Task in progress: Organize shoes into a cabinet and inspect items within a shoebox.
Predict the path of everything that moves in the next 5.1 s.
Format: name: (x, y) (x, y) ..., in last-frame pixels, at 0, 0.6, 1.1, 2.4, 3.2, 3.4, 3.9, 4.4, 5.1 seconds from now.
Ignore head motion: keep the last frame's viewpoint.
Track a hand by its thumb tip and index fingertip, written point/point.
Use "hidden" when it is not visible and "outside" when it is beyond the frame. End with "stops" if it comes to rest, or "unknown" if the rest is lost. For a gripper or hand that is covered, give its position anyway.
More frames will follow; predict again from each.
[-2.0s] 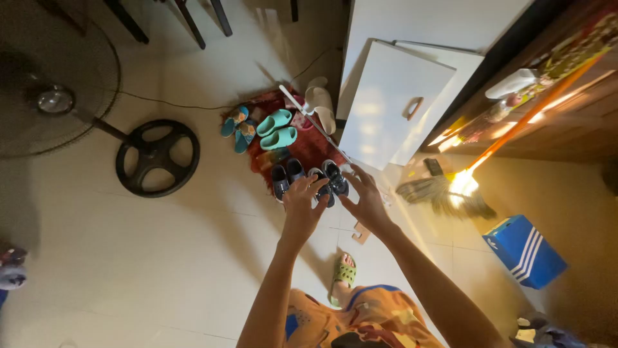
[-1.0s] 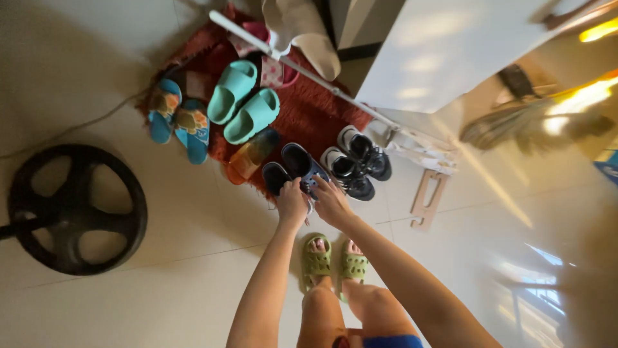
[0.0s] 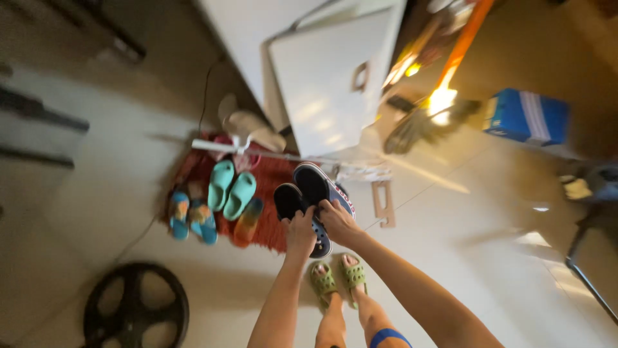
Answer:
pair of dark navy clogs: (311, 201) (508, 196) outside outside outside outside outside outside outside
left hand: (309, 228)/(313, 207) (506, 220)/(524, 209) outside outside outside outside outside outside outside
right hand: (324, 225)/(321, 222) (541, 247)/(547, 225) outside outside outside outside outside outside outside

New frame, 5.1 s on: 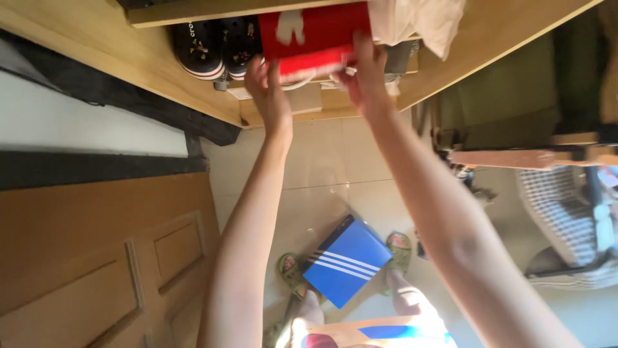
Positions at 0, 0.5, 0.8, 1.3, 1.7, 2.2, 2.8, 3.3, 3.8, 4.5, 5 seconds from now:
red Puma shoebox: (315, 41) (340, 186) (316, 256) (312, 288) (307, 261) outside stops
left hand: (272, 64)/(256, 56) (309, 250)/(279, 240) (313, 302)/(300, 291) (286, 305)/(283, 293) (286, 265)/(284, 254) (282, 331)/(277, 318) outside outside outside outside outside
right hand: (361, 34)/(367, 40) (384, 241)/(368, 233) (346, 318)/(336, 305) (368, 263)/(381, 250) (355, 246)/(357, 238) (327, 309)/(334, 288) outside outside outside outside outside

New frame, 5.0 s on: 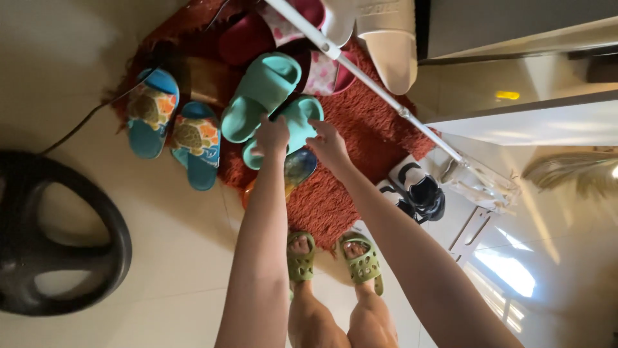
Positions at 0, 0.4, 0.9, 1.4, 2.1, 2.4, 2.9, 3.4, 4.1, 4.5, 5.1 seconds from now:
pair of mint green slides: (271, 109) (274, 121) outside hidden hidden hidden outside outside outside outside outside
left hand: (287, 115)/(262, 108) (266, 125)/(264, 125) (451, 344)/(438, 327) outside outside outside outside outside outside outside outside
right hand: (307, 139)/(310, 119) (319, 161)/(322, 144) outside/(523, 344) outside outside outside outside outside outside outside outside

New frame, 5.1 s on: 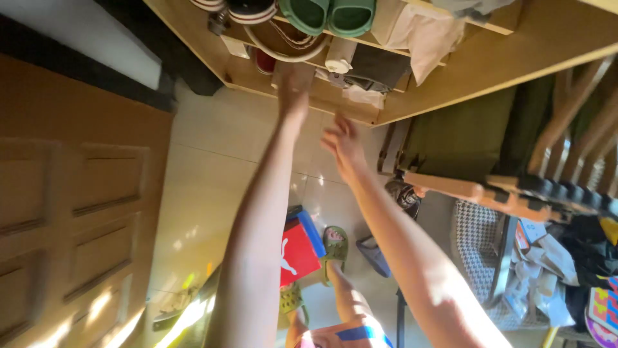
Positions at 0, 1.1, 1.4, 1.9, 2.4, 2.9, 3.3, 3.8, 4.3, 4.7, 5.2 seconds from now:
left hand: (307, 79)/(293, 61) outside outside outside outside outside outside outside outside outside outside
right hand: (331, 133)/(339, 112) outside outside outside outside outside outside outside outside outside outside

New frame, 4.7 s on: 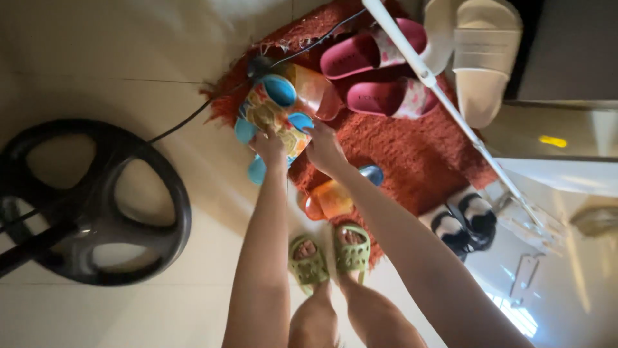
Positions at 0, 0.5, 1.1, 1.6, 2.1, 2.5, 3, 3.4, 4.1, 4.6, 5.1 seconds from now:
pair of blue patterned slides: (273, 124) outside hidden hidden hidden hidden hidden hidden hidden hidden hidden
left hand: (274, 128)/(270, 132) (385, 291)/(377, 282) unknown
right hand: (309, 150)/(301, 128) (419, 283)/(420, 263) outside outside outside outside unknown

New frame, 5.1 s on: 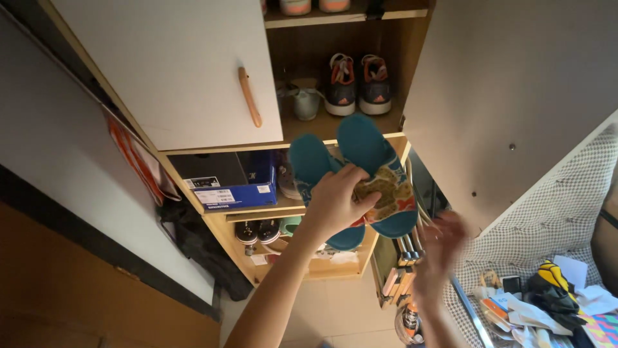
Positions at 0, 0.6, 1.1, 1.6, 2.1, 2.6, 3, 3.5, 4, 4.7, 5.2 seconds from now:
pair of blue patterned slides: (354, 182) (294, 165) (216, 265) (183, 312) (157, 331) (266, 211) (274, 184) (285, 130) outside outside outside
white cabinet door with wooden handle: (179, 72) (179, 72) (195, 101) (57, 132) outside stops
left hand: (379, 197)/(365, 182) (319, 175)/(304, 166) (243, 244)/(226, 243) (214, 278)/(201, 279) (197, 292)/(181, 293) (245, 232)/(226, 216) (243, 190)/(228, 180) (307, 187)/(238, 161) (374, 6)/outside outside outside
right hand: (427, 233)/(440, 217) (337, 204)/(327, 178) (267, 143)/(273, 136) (111, 245)/(131, 216) (153, 258)/(148, 238) (311, 199)/(293, 200) (309, 183)/(289, 183) (322, 148)/(309, 133) (397, 19)/outside (429, 5)/outside (400, 43)/(415, 17)

